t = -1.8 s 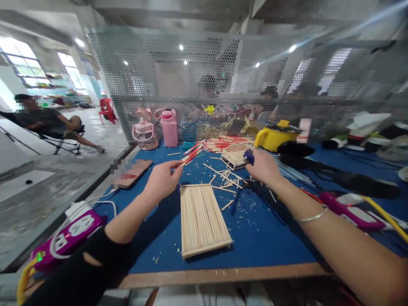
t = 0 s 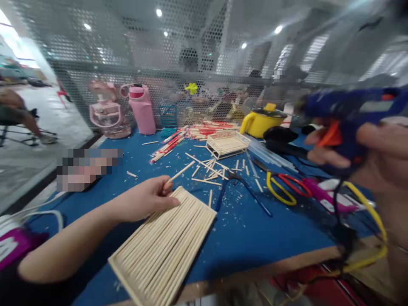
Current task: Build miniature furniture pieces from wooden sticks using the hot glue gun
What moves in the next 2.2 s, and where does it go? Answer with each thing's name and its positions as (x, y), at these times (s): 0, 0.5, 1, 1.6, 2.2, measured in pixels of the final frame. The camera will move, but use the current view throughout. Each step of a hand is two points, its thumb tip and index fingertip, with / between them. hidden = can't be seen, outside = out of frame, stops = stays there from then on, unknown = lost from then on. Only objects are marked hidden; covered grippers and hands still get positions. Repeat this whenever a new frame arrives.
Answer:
wooden stick panel: (166, 244) (171, 231) stops
blue hot glue gun: (349, 113) (217, 168) (213, 171) stops
single wooden stick: (181, 173) (167, 164) stops
left hand: (183, 200)/(165, 194) (173, 193)/(158, 187) stops
right hand: (342, 129)/(324, 132) (223, 174)/(226, 183) (219, 177)/(219, 187) (218, 178)/(220, 186) (217, 179)/(217, 183)

